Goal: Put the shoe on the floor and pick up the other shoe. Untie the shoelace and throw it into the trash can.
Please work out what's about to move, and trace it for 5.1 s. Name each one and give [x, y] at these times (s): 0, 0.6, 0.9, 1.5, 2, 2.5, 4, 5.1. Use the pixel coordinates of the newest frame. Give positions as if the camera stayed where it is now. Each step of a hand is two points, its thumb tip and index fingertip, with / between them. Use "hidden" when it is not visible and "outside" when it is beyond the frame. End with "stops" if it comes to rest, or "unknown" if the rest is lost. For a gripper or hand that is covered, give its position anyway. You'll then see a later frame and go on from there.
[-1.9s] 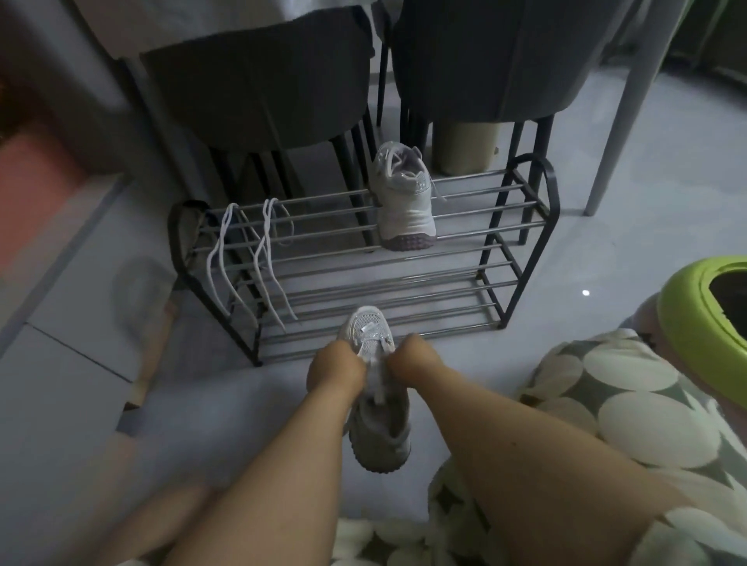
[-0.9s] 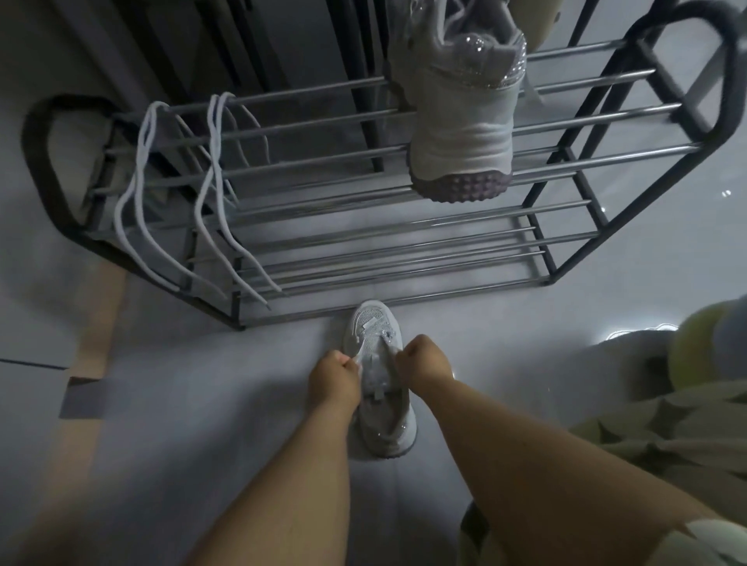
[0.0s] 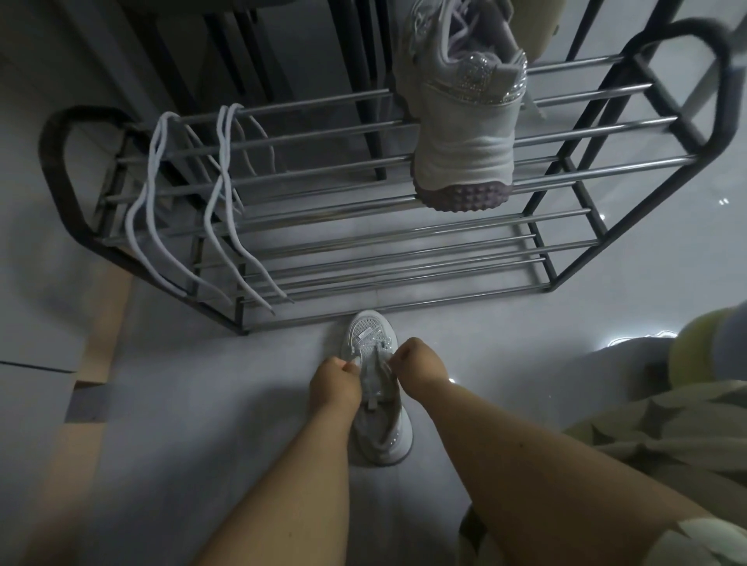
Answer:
white and silver sneaker: [463, 103] [463, 103] [463, 103] [461, 110] [462, 95] [498, 449] hidden hidden
pale lilac shoelace: [459, 20] [459, 20] [459, 20] [456, 24] outside [495, 234] hidden hidden
left hand: [356, 357]/[352, 374] [374, 262]/[385, 289] [383, 79]/[393, 125] [453, 11]/[415, 47] outside/[420, 31] unknown
right hand: [387, 351]/[401, 365] [461, 251]/[455, 279] [587, 74]/[566, 106] outside/[488, 52] outside/[503, 11] unknown

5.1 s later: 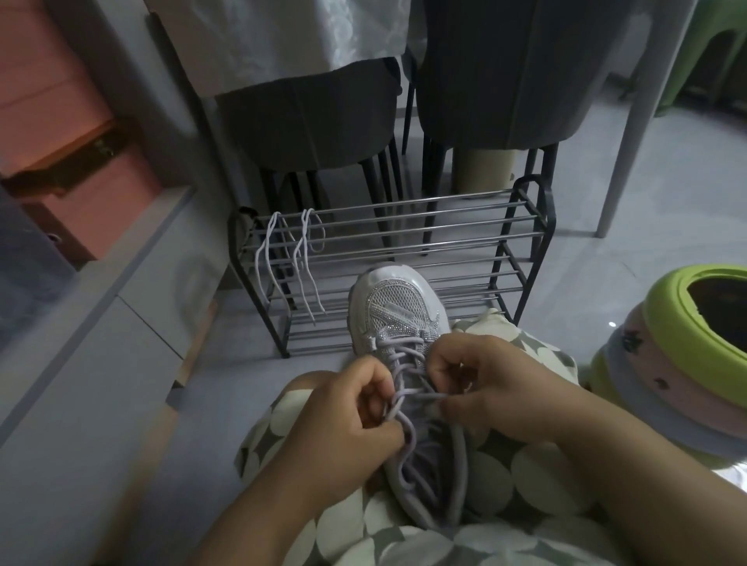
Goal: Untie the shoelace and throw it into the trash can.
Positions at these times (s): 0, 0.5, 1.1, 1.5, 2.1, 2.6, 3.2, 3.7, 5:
pale lilac shoelace: [405, 385] [407, 381] [401, 376] [404, 375] [401, 375] [398, 372] [398, 369] [398, 368] [392, 370]
left hand: [395, 422]/[393, 408] [402, 379]/[391, 396] [351, 369]/[347, 373] [374, 381]/[356, 392] [392, 397]/[372, 403] [289, 324]/[299, 352] [403, 396]/[362, 395] [399, 394]/[370, 388] [351, 336]/[361, 356]
right hand: [432, 407]/[445, 391] [425, 383]/[443, 375] [472, 354]/[475, 342] [460, 361]/[467, 365] [424, 390]/[430, 373] [486, 300]/[503, 328] [417, 395]/[454, 389] [425, 404]/[446, 382] [403, 350]/[432, 360]

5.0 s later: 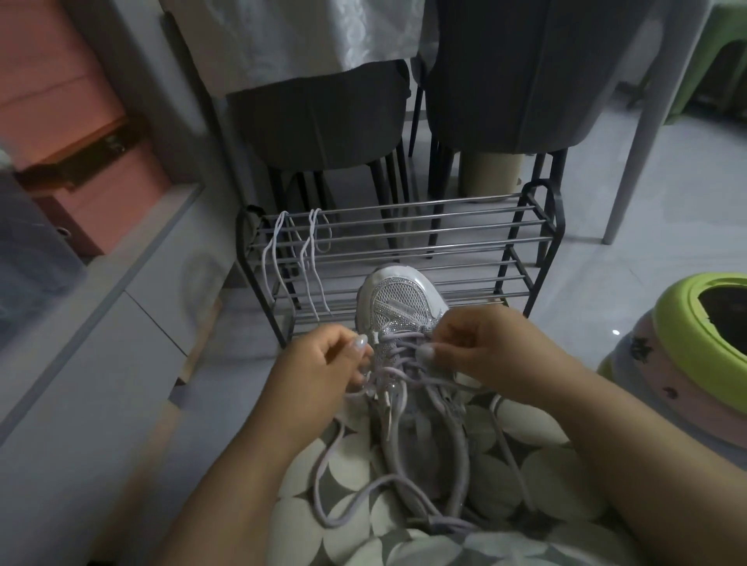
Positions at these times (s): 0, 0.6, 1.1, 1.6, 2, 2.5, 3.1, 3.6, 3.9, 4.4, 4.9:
pale lilac shoelace: [402, 371] [402, 379] [400, 388] [401, 380] [405, 370] [406, 362] [402, 359] [407, 365] [403, 359] [400, 362] [402, 353]
left hand: [360, 336]/[370, 356] [401, 365]/[398, 370] [397, 363]/[396, 382] [396, 385]/[383, 395] [367, 368]/[364, 373] [350, 342]/[340, 345] [329, 322]/[327, 370] [389, 358]/[370, 387] [310, 316]/[331, 343] [363, 339]/[363, 369] [297, 312]/[329, 356]
right hand: [413, 350]/[442, 362] [411, 370]/[432, 370] [399, 358]/[435, 372] [412, 359]/[439, 366] [439, 355]/[448, 345] [462, 337]/[470, 329] [462, 312]/[478, 340] [431, 363]/[440, 361] [496, 278]/[482, 306] [433, 368]/[451, 369] [503, 279]/[514, 312]

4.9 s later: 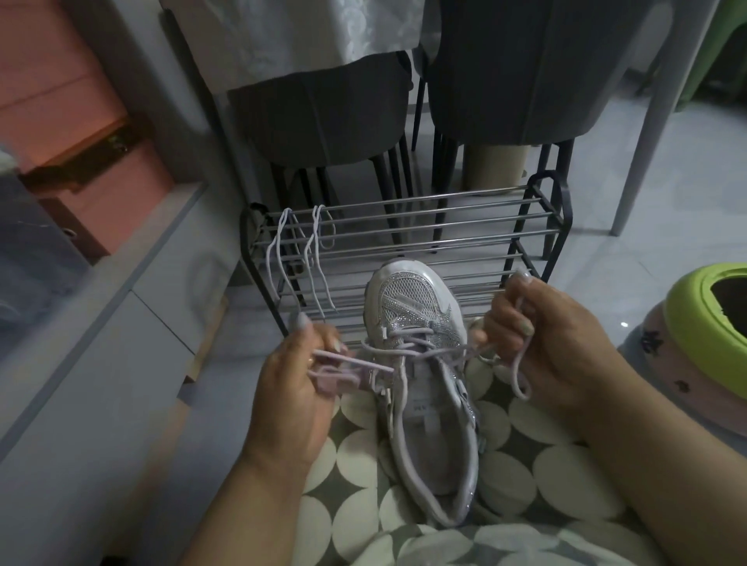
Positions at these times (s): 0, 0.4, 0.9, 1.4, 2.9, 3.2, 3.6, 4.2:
left hand: [303, 311]/[335, 354] [374, 333]/[359, 379] [370, 351]/[345, 389] [369, 332]/[384, 359] [407, 333]/[387, 378] [408, 323]/[379, 379] [387, 322]/[376, 379] [327, 316]/[322, 348]
right hand: [511, 273]/[523, 307] [445, 353]/[467, 356] [433, 369]/[446, 368] [460, 331]/[449, 365] [419, 352]/[437, 356] [431, 364]/[451, 365] [446, 354]/[458, 355] [509, 307]/[510, 290]

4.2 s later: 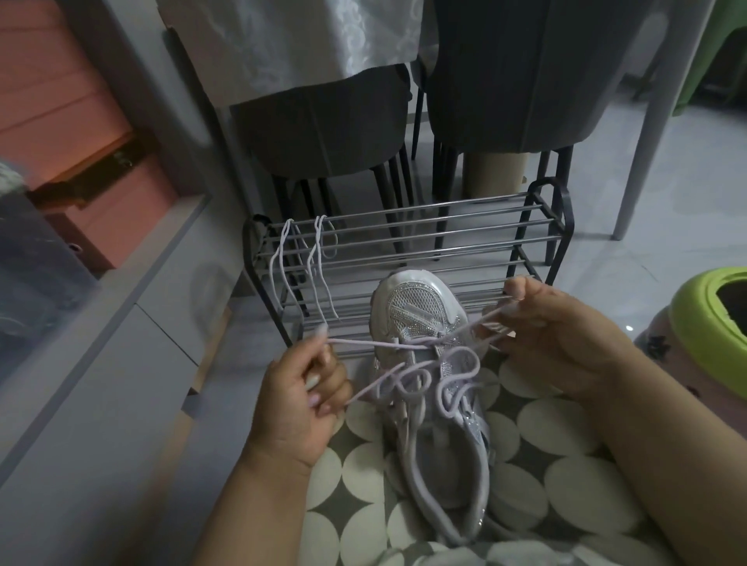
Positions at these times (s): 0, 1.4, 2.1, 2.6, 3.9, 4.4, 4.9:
left hand: [331, 327]/[327, 360] [300, 329]/[306, 353] [379, 369]/[374, 380] [316, 336]/[316, 356] [358, 340]/[373, 370] [378, 331]/[398, 380] [419, 342]/[413, 344]
right hand: [514, 317]/[514, 299] [527, 272]/[539, 301] [448, 350]/[460, 357] [495, 290]/[505, 317] [458, 317]/[464, 353] [441, 362]/[466, 379] [468, 333]/[476, 352]

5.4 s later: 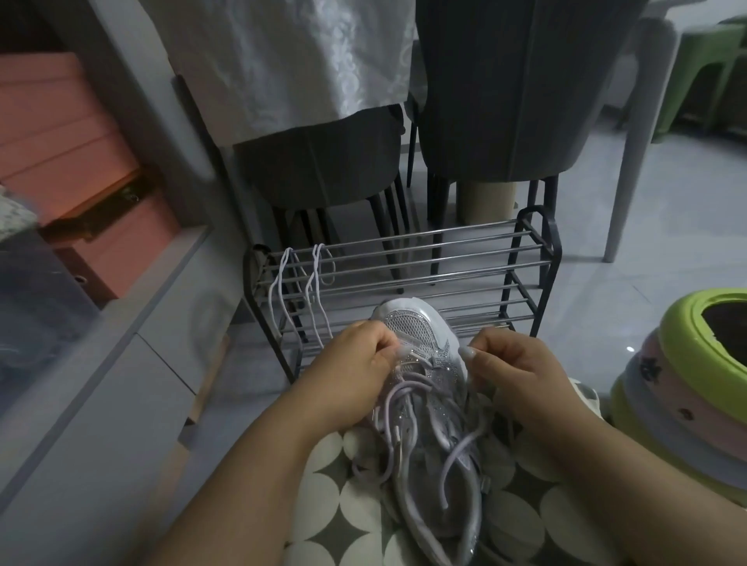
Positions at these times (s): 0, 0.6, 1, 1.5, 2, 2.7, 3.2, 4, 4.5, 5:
pale lilac shoelace: [411, 380] [401, 302] [408, 272] [395, 279] [403, 272] [411, 271] [395, 270] [398, 280] [396, 280] [391, 271]
left hand: [408, 342]/[398, 360] [394, 225]/[400, 248] [418, 301]/[433, 314] [387, 242]/[406, 266] [410, 287]/[420, 315] [409, 278]/[417, 311] [391, 252]/[406, 274] [420, 304]/[432, 325] [394, 297]/[397, 321] [348, 273]/[352, 298]
right hand: [458, 349]/[470, 376] [378, 311]/[387, 336] [403, 221]/[394, 249] [382, 319]/[393, 343] [402, 228]/[394, 254] [404, 241]/[401, 267] [400, 275]/[399, 302] [396, 274]/[398, 296] [396, 267]/[398, 290] [465, 257]/[470, 258]

